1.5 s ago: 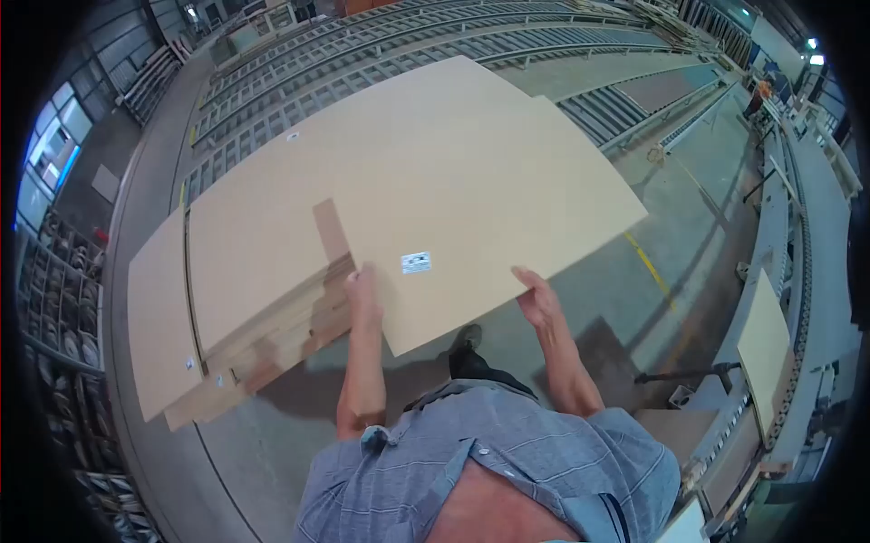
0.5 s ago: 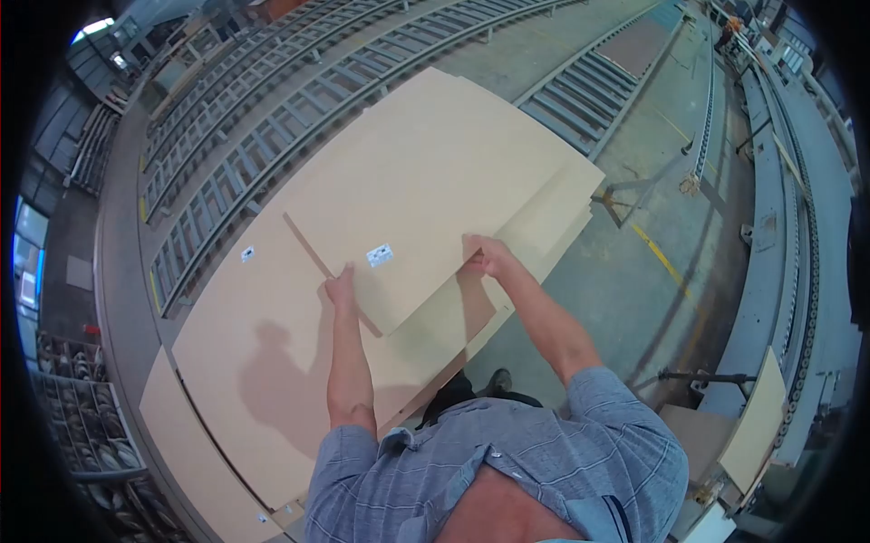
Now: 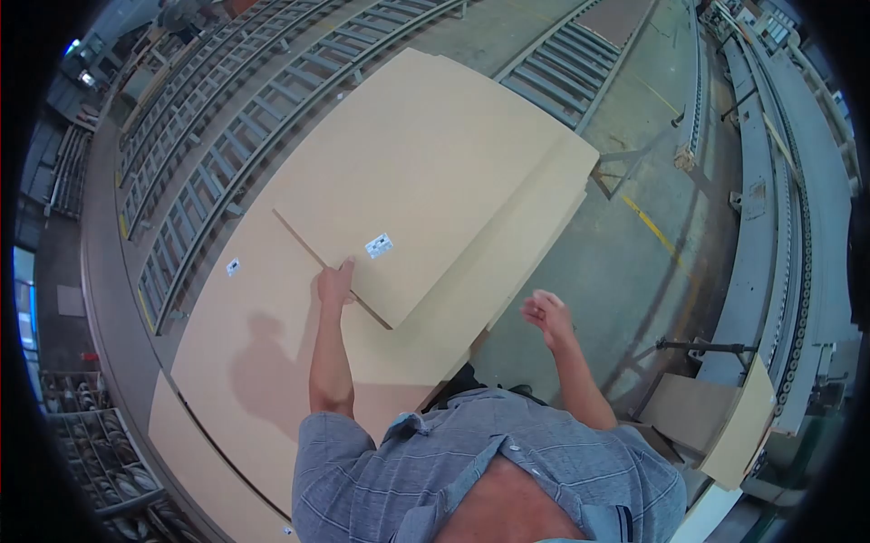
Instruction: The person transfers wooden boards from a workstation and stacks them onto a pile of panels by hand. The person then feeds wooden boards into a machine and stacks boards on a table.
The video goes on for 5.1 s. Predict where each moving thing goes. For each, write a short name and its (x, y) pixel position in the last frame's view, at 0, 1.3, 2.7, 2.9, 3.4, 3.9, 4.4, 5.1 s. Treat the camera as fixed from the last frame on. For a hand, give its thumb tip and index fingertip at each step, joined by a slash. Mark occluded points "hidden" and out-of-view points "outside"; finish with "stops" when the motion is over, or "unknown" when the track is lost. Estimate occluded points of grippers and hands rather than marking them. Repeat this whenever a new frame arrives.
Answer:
large wooden panel with label: (741, 424) (747, 455) outside outside (307, 503) (250, 445) (274, 421) (276, 385)
left hand: (352, 263)/(341, 279) (729, 423)/(720, 414) (443, 518)/(451, 517) (371, 541)/(377, 537) (297, 518)/(298, 514) (263, 486)/(271, 485) (238, 470)/(241, 468) (227, 442)/(223, 446)
right hand: (538, 296)/(534, 293) (701, 481)/(699, 474) (594, 521)/(586, 518) (517, 521)/(505, 516) (362, 491)/(355, 483) (296, 447)/(295, 431) (317, 468)/(317, 461) (303, 473)/(308, 468)

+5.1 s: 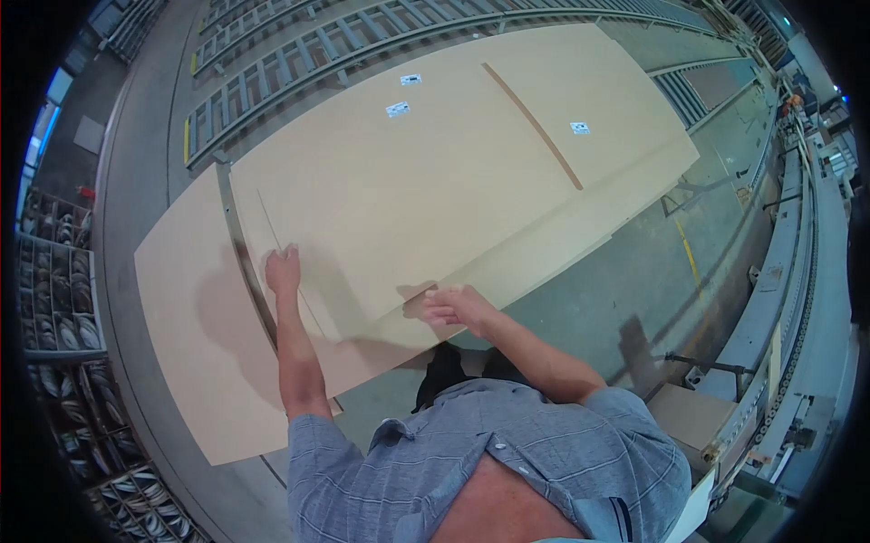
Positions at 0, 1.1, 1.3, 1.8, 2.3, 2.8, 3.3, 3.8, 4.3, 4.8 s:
large wooden panel with label: (401, 204) (401, 179) stops
narrow notched wooden board: (775, 360) (775, 360) (775, 360) (754, 435) (741, 453) (706, 453) (623, 406) (346, 468) (252, 436) (217, 357)
left hand: (298, 248)/(276, 258) (623, 358)/(623, 338) (658, 350)/(655, 333) (709, 411)/(707, 399) (730, 419)/(723, 402) (687, 428)/(679, 407) (586, 448)/(574, 444) (357, 495)/(367, 492) (266, 452)/(278, 462) (228, 393)/(230, 403)
right hand: (433, 295)/(428, 298) (713, 426)/(698, 420) (728, 435)/(714, 430) (747, 421)/(745, 416) (726, 443)/(725, 437) (683, 465)/(681, 456) (625, 465)/(616, 456) (418, 484)/(408, 471) (299, 454)/(297, 449) (258, 385)/(261, 372)

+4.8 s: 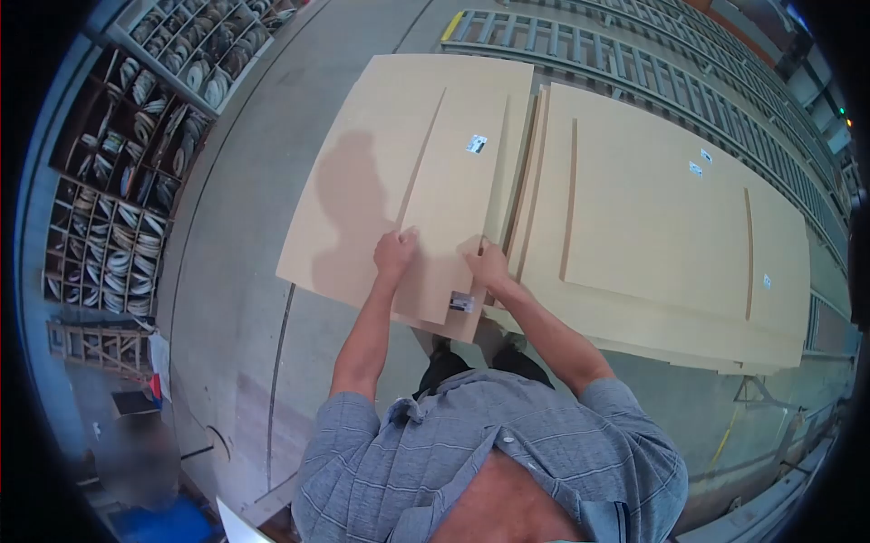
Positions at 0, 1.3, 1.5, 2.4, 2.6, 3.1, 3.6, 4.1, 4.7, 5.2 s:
narrow notched wooden board: (455, 197) (444, 198) (442, 210) (504, 213) (504, 213) hidden hidden hidden hidden hidden
left hand: (416, 233)/(399, 244) (437, 239)/(423, 211) (423, 242)/(404, 214) (502, 461)/(499, 447) (518, 469)/(513, 457) (552, 510)/(551, 502) (602, 533)/(600, 534) outside/(647, 542) outside unknown
right hand: (466, 254)/(473, 245) (440, 278)/(461, 257) (445, 304)/(468, 290) (530, 519)/(532, 515) (496, 526)/(496, 525) outside outside outside outside outside

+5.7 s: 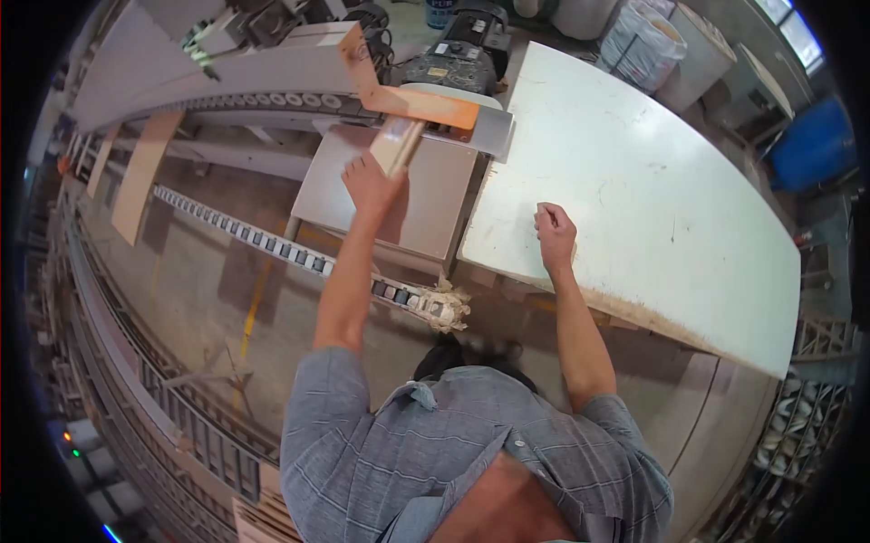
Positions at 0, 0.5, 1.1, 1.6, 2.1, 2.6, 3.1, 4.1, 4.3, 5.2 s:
small wooden strips: (394, 147) (624, 290) (684, 377) (671, 408) (707, 374) hidden hidden hidden hidden hidden
squarish wooden panel with label: (144, 174) (144, 174) (144, 174) (144, 174) (144, 174) (144, 174) (144, 174) (348, 261) (367, 266) (469, 366)
left hand: (402, 172)/(373, 158) (562, 328)/(545, 291) (650, 385)/(649, 371) (666, 399)/(665, 392) (705, 338)/(711, 320) (706, 332)/(712, 316) (703, 328)/(715, 313) (295, 359)/(308, 366) (322, 356)/(329, 356) (400, 441)/(411, 441)
right hand: (541, 212)/(539, 208) (583, 303)/(587, 271) (629, 386)/(656, 381) (636, 413)/(651, 417) (672, 356)/(686, 355) (677, 307)/(682, 305) (672, 341)/(671, 341) (482, 271)/(485, 251) (470, 258)/(473, 250) (568, 363)/(554, 354)

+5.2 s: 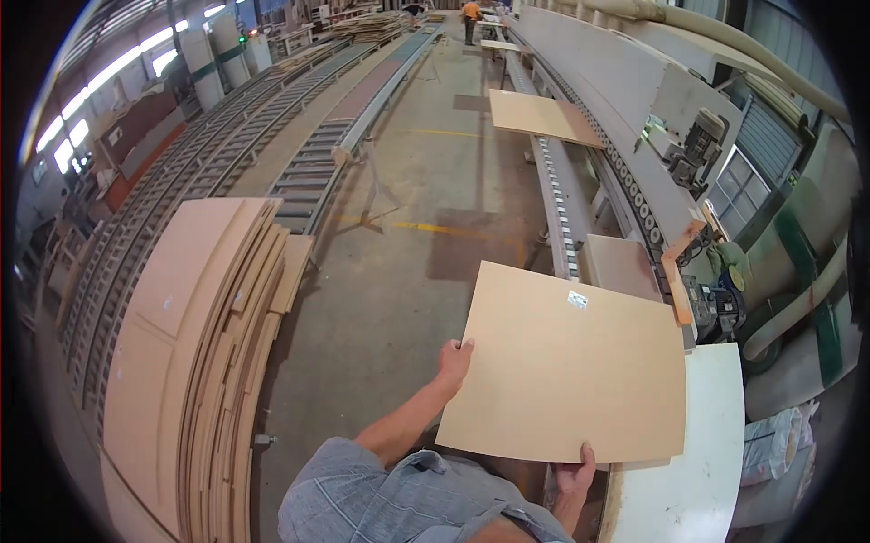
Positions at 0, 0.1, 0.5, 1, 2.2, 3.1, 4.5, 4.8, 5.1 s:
squarish wooden panel with label: (571, 369) (559, 385) (502, 472) outside hidden hidden hidden hidden hidden
left hand: (471, 343)/(468, 354) (457, 352)/(452, 363) (384, 433)/(381, 440) (252, 519)/(261, 520) unknown
right hand: (589, 446)/(586, 436) (573, 459)/(572, 447) (529, 518)/(529, 501) outside/(400, 532) unknown

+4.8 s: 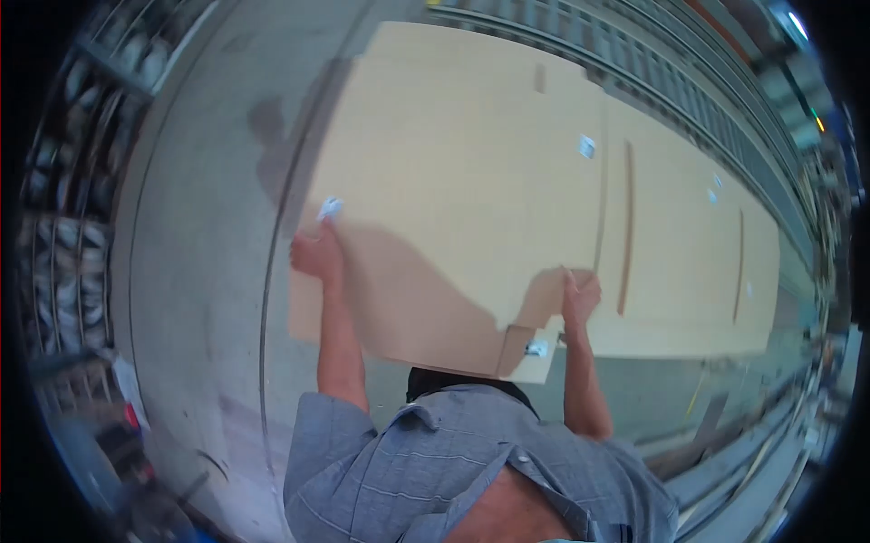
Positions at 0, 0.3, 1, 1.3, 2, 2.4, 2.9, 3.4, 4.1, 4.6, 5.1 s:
narrow notched wooden board: (560, 204) (567, 214) (578, 229) stops
squarish wooden panel with label: (428, 210) (444, 201) (463, 217) (484, 244) hidden hidden hidden hidden hidden (576, 309) (576, 309)
squarish wooden panel with corner label: outside outside outside outside outside outside outside outside (634, 542) (692, 478) (737, 382)
left hand: (325, 220)/(301, 235) (327, 217)/(302, 235) (338, 309)/(319, 309) (360, 317)/(347, 327) (653, 371)/(663, 357) (655, 492)/(665, 480) (670, 517)/(667, 507) (666, 528)/(661, 529) (656, 536)/(656, 533) (697, 484)/(698, 480) (725, 414)/(724, 403)
right hand: (568, 273)/(583, 275) (570, 281)/(592, 280) (595, 404)/(607, 399) (604, 432)/(610, 427) (599, 510)/(590, 502) outside outside outside outside (658, 530)/(655, 523) (724, 441)/(721, 436)

